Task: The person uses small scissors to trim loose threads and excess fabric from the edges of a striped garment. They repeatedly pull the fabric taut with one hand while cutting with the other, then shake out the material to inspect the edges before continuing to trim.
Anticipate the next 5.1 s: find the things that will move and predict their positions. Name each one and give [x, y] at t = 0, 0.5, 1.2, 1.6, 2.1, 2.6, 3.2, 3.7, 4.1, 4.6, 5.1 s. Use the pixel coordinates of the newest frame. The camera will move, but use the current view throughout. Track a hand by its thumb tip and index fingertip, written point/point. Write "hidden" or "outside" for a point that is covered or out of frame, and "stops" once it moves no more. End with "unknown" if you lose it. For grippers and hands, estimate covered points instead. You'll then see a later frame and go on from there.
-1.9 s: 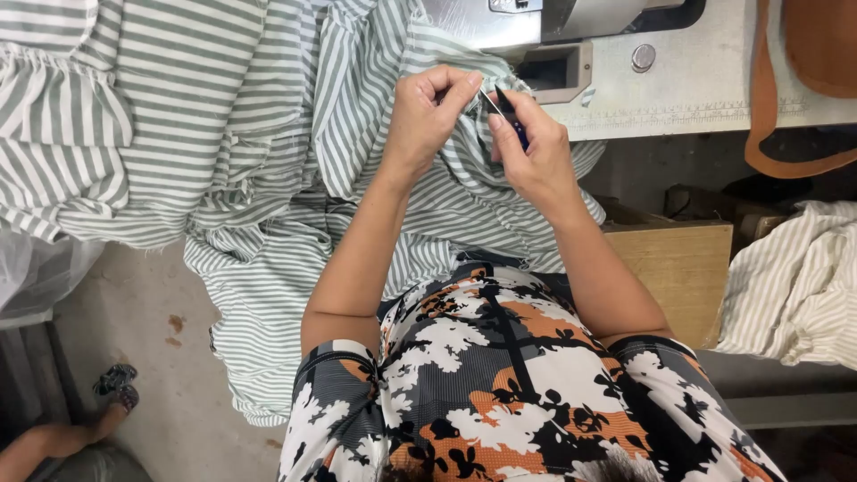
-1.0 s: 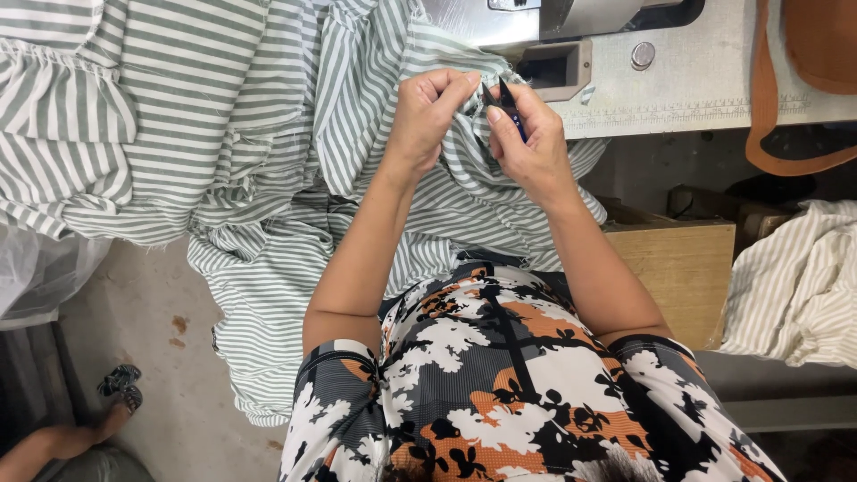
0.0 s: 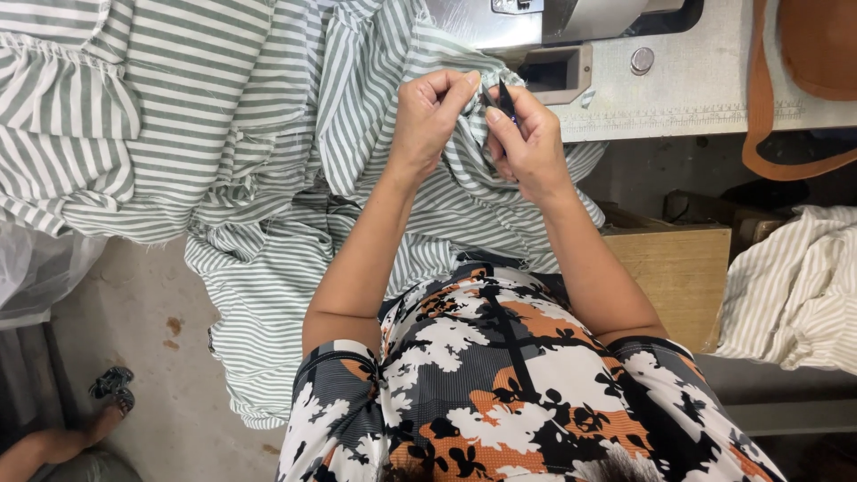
small blue-handled thread snips: [508, 112] [510, 114] [508, 113] [507, 113] [507, 114] [506, 111] [500, 105] [531, 103] [544, 101] [525, 121] [519, 120]
left hand: [477, 75]/[468, 107] [480, 78]/[479, 100] [477, 80]/[472, 107] [476, 81]/[476, 103] [476, 80]/[475, 105] [477, 84]/[480, 104] [483, 93]/[485, 107] [459, 86]/[456, 107] [493, 102]/[490, 97] [483, 75]/[467, 112] [484, 76]/[479, 105]
right hand: [490, 112]/[486, 98] [493, 114]/[487, 97] [489, 113]/[484, 102] [489, 113]/[483, 100] [488, 113]/[484, 100] [488, 110]/[484, 106] [493, 110]/[495, 117] [499, 108]/[507, 117] [511, 95]/[515, 102] [502, 119]/[499, 97] [495, 115]/[496, 96]

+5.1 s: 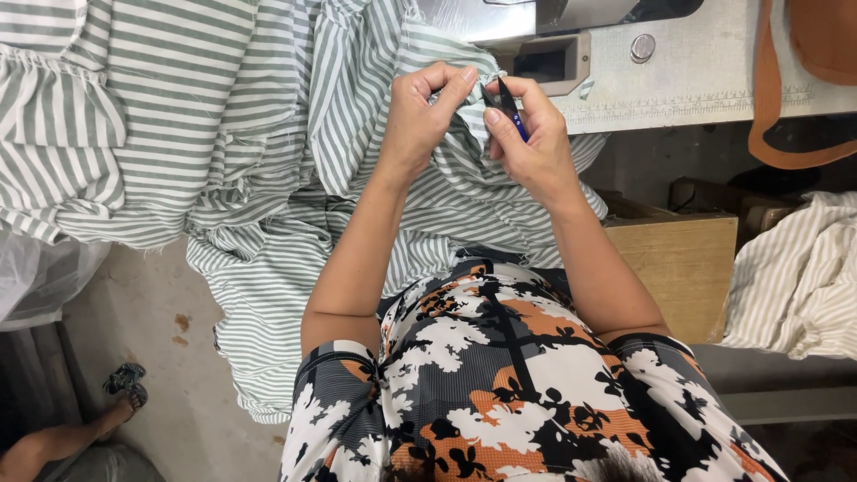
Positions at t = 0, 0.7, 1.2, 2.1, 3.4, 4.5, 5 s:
small blue-handled thread snips: [512, 115] [508, 113] [508, 114] [505, 113] [501, 112] [499, 129] [502, 136]
green and white striped garment: [449, 183] [447, 185] [447, 184] [445, 185] [449, 186] [455, 194] [455, 200]
left hand: [475, 71]/[471, 100] [472, 72]/[472, 98] [475, 76]/[476, 99] [472, 77]/[475, 98] [471, 79]/[457, 117] [481, 104]/[482, 101] [476, 105]/[480, 111]
right hand: [487, 111]/[488, 91] [485, 111]/[486, 95] [485, 113]/[486, 96] [482, 114]/[483, 97] [482, 112]/[483, 104] [491, 104]/[488, 108] [498, 109]/[494, 121]

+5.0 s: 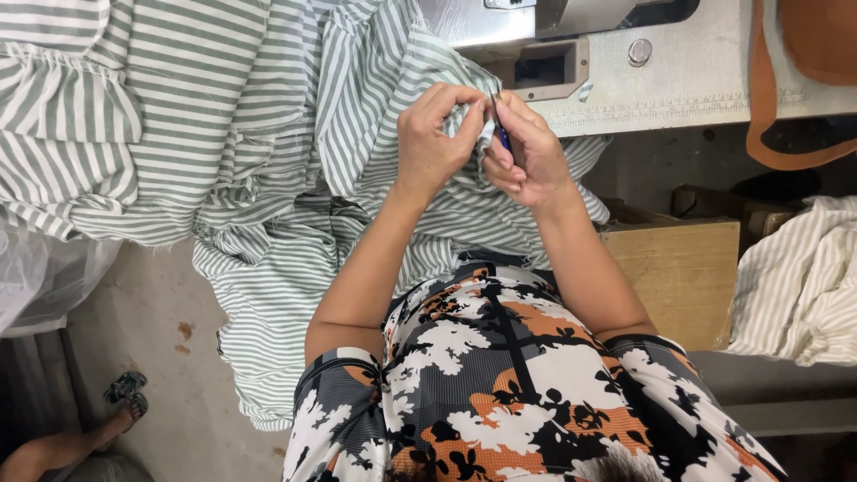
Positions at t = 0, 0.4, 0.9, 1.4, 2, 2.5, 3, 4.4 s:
small blue-handled thread snips: [502, 131] [508, 135] [543, 117] [524, 97] [524, 99] [552, 85] [531, 102] [431, 123]
green and white striped garment: [457, 194] [454, 194] [446, 188] [442, 193] [441, 197] [439, 193] [439, 195] [390, 193]
left hand: [477, 101]/[480, 106] [477, 99]/[479, 102] [465, 93]/[465, 89] [463, 126]/[457, 106] [449, 125]/[453, 121] [446, 115]/[441, 109] [442, 118]/[438, 118] [397, 58]/[409, 57]
right hand: [498, 105]/[494, 116] [502, 105]/[493, 119] [497, 113]/[502, 103] [480, 93]/[485, 99] [485, 94]/[494, 103] [505, 74]/[513, 83] [502, 75]/[502, 90] [419, 133]/[419, 130]

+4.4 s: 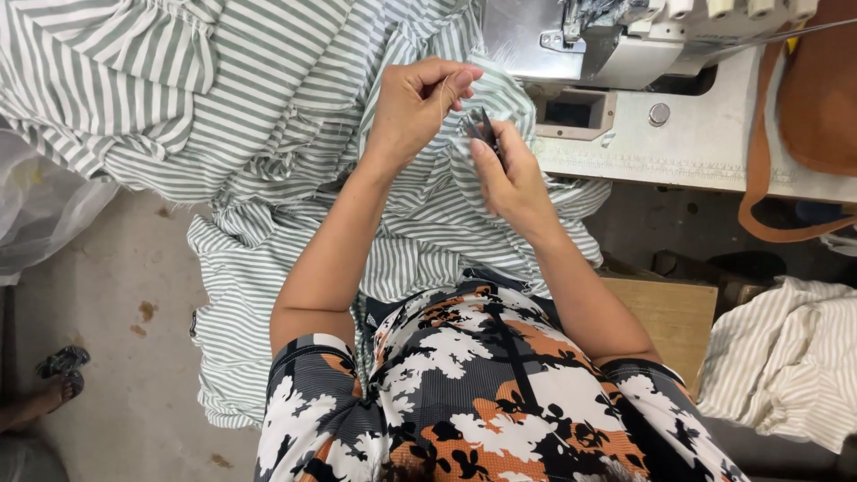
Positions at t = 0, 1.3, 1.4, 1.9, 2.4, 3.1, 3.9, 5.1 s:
small blue-handled thread snips: [487, 138] [516, 131] [544, 129] [606, 147] [603, 101] [606, 104] [595, 112] [581, 109]
green and white striped garment: [435, 194] [456, 219] [461, 214] [477, 186] [468, 171] [484, 185] [477, 190] [468, 191]
left hand: [472, 74]/[481, 76] [470, 170]/[467, 167] [474, 166]/[470, 171] [494, 213]/[496, 226] unknown
right hand: [476, 144]/[473, 142] [480, 123]/[497, 129] [518, 115]/[524, 131] [571, 127]/[566, 142] [565, 89]/[560, 96] [559, 98]/[566, 103] [549, 109]/[552, 108] [523, 105]/[537, 111]

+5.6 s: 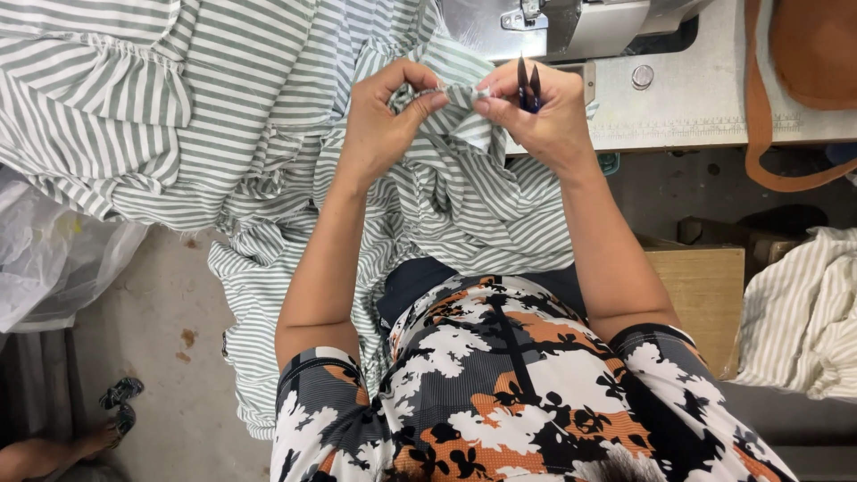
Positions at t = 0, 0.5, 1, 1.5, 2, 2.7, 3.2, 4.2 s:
small blue-handled thread snips: [529, 94] [537, 145] [519, 139] [522, 157] [525, 168] [549, 171] [619, 98] [656, 96]
green and white striped garment: [442, 181] [449, 180] [447, 174] [454, 176] [456, 178] [470, 188] [438, 159] [422, 163]
left hand: [447, 95]/[438, 94] [441, 59]/outside [422, 76]/[416, 57] [432, 55]/[433, 51] [414, 47]/[428, 22] [468, 119]/[474, 123] outside [433, 15]/outside
right hand: [477, 103]/[490, 102] [495, 154]/[501, 142] [482, 150]/[513, 157] [487, 165]/[514, 173] [493, 167]/[494, 160] [516, 171]/[517, 173] [603, 93]/[632, 76] [446, 64]/[455, 62]

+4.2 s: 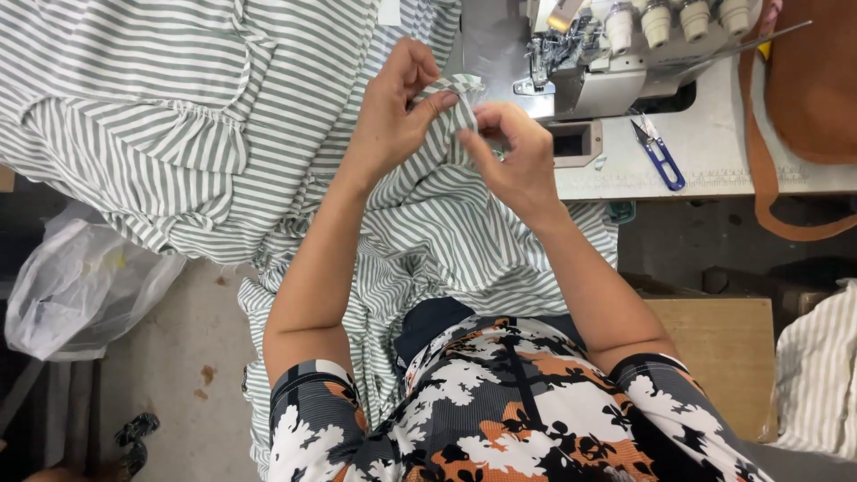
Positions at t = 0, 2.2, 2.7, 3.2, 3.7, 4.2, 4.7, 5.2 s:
green and white striped garment: [442, 214] [462, 224] [510, 222] [476, 243] stops
right hand: [464, 133]/[472, 131] [523, 141]/[568, 158] [604, 153]/[637, 170] [596, 264]/[598, 258] [515, 253]/[522, 233] [517, 224]/[527, 231] [517, 238]/[527, 241] [524, 230]/[531, 222]

